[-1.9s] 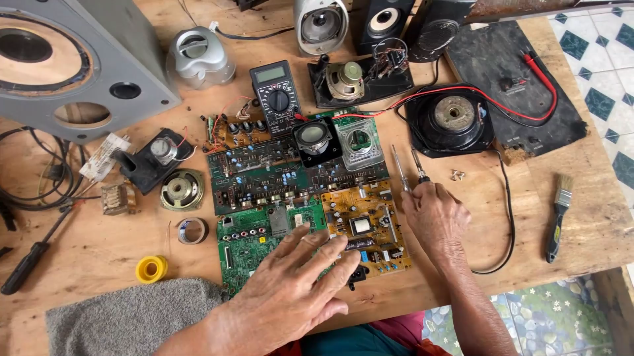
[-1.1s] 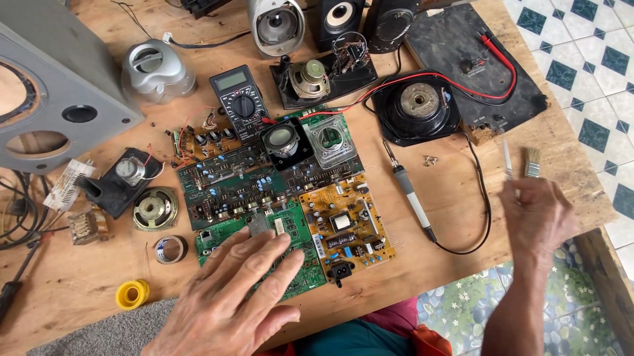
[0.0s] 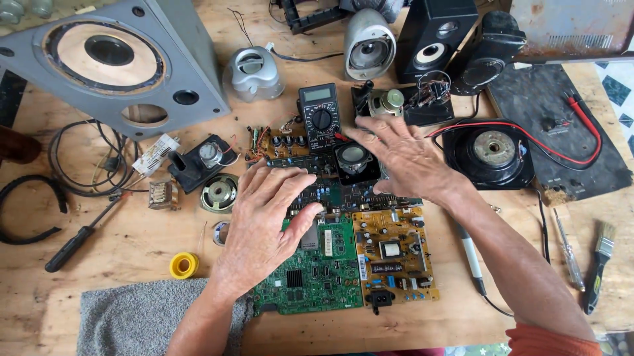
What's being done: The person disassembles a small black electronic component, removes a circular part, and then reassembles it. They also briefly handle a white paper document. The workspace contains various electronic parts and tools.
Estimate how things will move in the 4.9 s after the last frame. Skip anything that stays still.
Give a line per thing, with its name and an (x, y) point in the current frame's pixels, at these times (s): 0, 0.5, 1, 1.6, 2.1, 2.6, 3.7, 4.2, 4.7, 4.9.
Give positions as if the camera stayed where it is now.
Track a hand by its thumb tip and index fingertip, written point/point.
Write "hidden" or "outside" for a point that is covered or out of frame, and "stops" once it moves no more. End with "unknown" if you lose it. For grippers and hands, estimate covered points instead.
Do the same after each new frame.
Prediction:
small round speaker driver: (353, 157) (353, 157) (344, 179) (337, 179) (344, 186) (349, 181) (350, 188) (349, 191) (346, 193) (344, 196)
small black plastic speaker housing: (359, 169) (357, 168) (346, 198) (340, 208) (344, 210) (349, 206) (346, 202) (351, 204) stops
left hand: (321, 203)/(313, 177) (318, 191)/(314, 165) (322, 188)/(327, 146) (316, 172)/(336, 162) (329, 182)/(345, 167) (347, 200)/(344, 168) (350, 211)/(343, 164) (329, 183)/(340, 179) (333, 181)/(342, 177) (335, 184)/(344, 185)
right hand: (377, 192)/(346, 128) (367, 183)/(338, 134) (360, 221)/(332, 148) (350, 198)/(333, 166) (346, 174)/(339, 173) (361, 163)/(355, 166) (362, 168)/(354, 172) (364, 170)/(355, 171) (360, 175)/(352, 171) (352, 185)/(349, 180)

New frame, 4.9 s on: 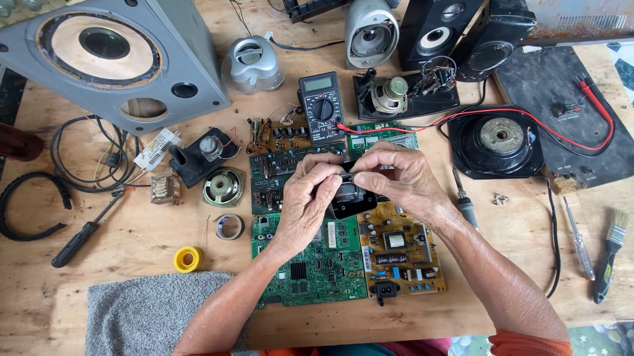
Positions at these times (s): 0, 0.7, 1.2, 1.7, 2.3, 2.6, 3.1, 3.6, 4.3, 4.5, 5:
small black plastic speaker housing: (353, 201) (349, 204) (348, 204) (344, 204) (347, 206) (348, 208) (346, 206) (345, 209) (342, 207) (338, 206) (348, 206)
right hand: (354, 177)/(351, 171) (360, 181)/(352, 172) (349, 180)/(347, 178) (345, 181)/(343, 174) (357, 178)/(351, 180) (350, 186)/(349, 183) (352, 181)/(347, 182) (351, 181)/(350, 185) (348, 180)/(345, 181) (344, 176)/(338, 175) (353, 185)/(347, 183)

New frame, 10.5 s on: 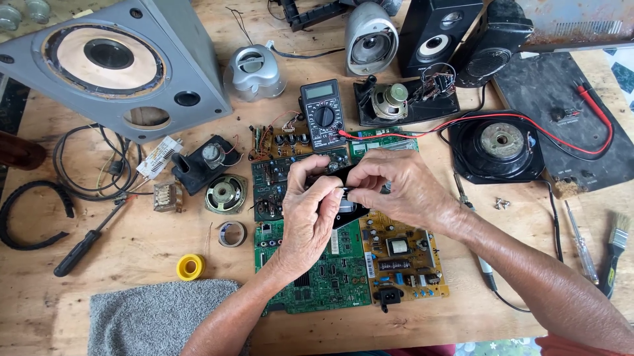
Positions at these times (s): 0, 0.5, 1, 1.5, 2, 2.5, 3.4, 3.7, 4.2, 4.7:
small round speaker driver: (346, 199) (344, 198) (342, 194) (348, 200) (361, 196) (363, 199) stops
small black plastic speaker housing: (349, 213) (348, 210) (349, 205) (354, 211) (362, 211) (366, 215) (363, 216) (363, 217) (359, 215) (357, 213)
left hand: (337, 189)/(342, 191) (332, 184)/(338, 187) (327, 181)/(338, 183) (334, 185)/(346, 185) (369, 228)/(355, 182) (365, 215)/(362, 182) (371, 219)/(362, 187) (376, 220)/(366, 189) (370, 214)/(358, 186) (373, 213)/(361, 190)
right hand: (347, 192)/(347, 189) (343, 185)/(345, 188) (350, 220)/(351, 175) (365, 189)/(355, 182) (386, 179)/(373, 178) (387, 181)/(376, 183) (377, 195)/(374, 190) (379, 196)/(375, 192) (371, 189)/(369, 182) (376, 196)/(371, 189)

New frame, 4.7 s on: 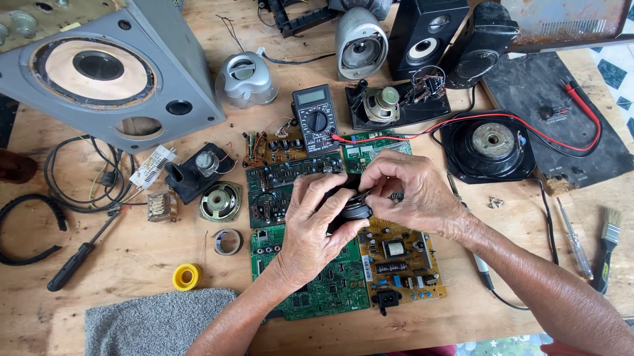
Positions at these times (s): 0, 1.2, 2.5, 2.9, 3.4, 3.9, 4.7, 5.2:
small round speaker driver: (355, 206) (360, 221) (337, 176) (346, 180) (348, 186) (356, 201) (352, 210) (354, 212)
small black plastic speaker housing: (349, 218) (369, 230) (357, 220) (361, 225) (368, 245) stops
left hand: (366, 217)/(354, 194) (370, 244)/(357, 208) (345, 189)/(335, 163) (360, 197)/(345, 166) (358, 202)/(349, 169) (360, 222)/(358, 188) (353, 218)/(358, 207) (352, 213)/(360, 209)
right hand: (368, 199)/(363, 192) (367, 257)/(372, 184) (354, 247)/(369, 185) (355, 249)/(374, 190) (393, 215)/(393, 172) (378, 201)/(372, 178) (362, 209)/(363, 195) (363, 209)/(364, 195)

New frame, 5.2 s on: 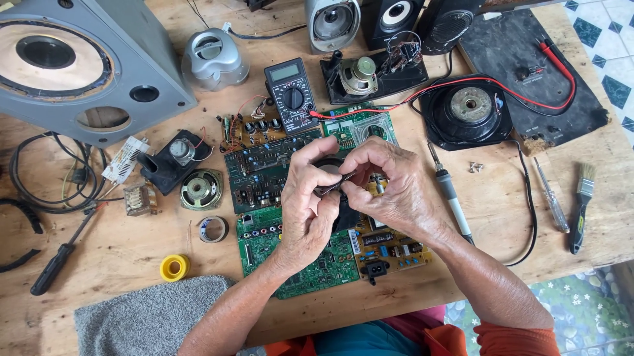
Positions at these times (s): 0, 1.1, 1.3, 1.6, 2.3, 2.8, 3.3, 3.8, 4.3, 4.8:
left hand: (330, 186)/(338, 181) (335, 189)/(339, 165) (332, 191)/(328, 155) (341, 202)/(318, 162) (347, 204)/(311, 142) (342, 199)/(338, 157) (343, 195)/(341, 158) (333, 198)/(334, 158) (344, 198)/(345, 162) (344, 205)/(331, 152)
right hand: (343, 181)/(341, 167) (343, 186)/(343, 175) (342, 188)/(343, 176) (348, 197)/(344, 155) (350, 196)/(347, 164) (344, 192)/(342, 161) (351, 191)/(353, 163) (356, 185)/(358, 166) (352, 184)/(356, 175) (348, 195)/(354, 187)

